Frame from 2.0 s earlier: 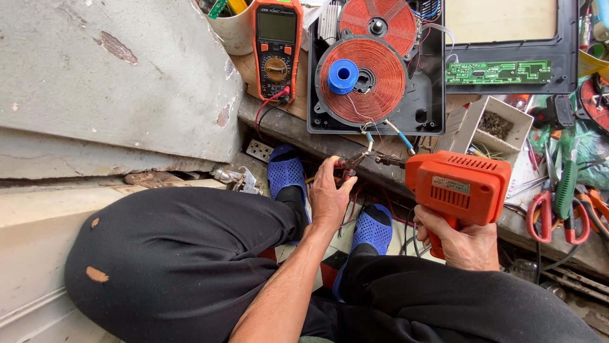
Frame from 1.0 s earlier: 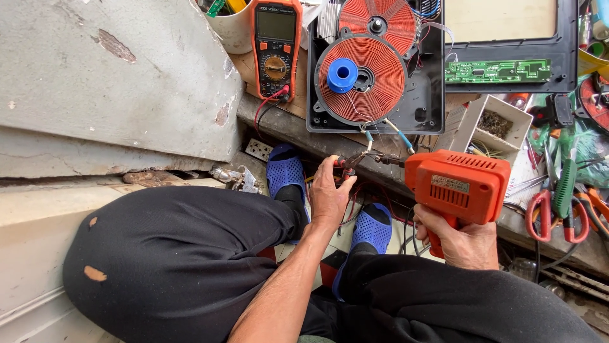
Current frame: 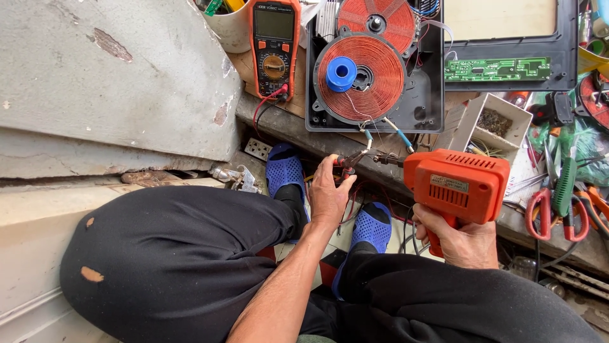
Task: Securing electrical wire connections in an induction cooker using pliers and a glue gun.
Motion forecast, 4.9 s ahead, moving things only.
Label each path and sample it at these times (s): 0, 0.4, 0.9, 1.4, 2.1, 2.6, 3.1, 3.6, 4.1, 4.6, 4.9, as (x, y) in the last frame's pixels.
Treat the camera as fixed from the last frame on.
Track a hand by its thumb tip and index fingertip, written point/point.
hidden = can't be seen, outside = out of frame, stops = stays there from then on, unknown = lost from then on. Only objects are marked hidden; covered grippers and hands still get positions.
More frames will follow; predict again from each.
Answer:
orange soldering gun: (454, 187) (456, 185) (456, 186) (475, 189) (456, 189) (454, 187) (456, 186) (470, 188) (481, 194) (517, 190) outside
right hand: (423, 214)/(434, 187) (424, 211)/(436, 187) (424, 212)/(435, 185) (436, 210)/(460, 172) (424, 215)/(435, 187) (422, 214)/(435, 185) (423, 211)/(438, 182) (433, 207)/(454, 172) (441, 210)/(464, 178) (482, 203)/(478, 192) outside/(574, 215)

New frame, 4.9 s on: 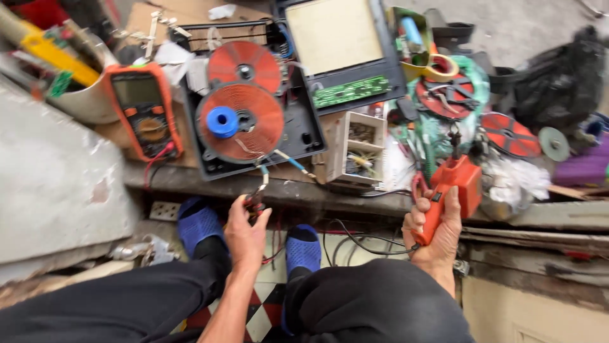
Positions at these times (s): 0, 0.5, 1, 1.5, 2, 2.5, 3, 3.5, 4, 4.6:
orange soldering gun: (451, 191) (410, 177) (400, 174) (406, 167) (397, 177) stops
right hand: (457, 189)/(431, 195) (431, 176)/(405, 194) (411, 178)/(389, 187) (396, 186)/(393, 193) (361, 203)/(362, 205) unknown

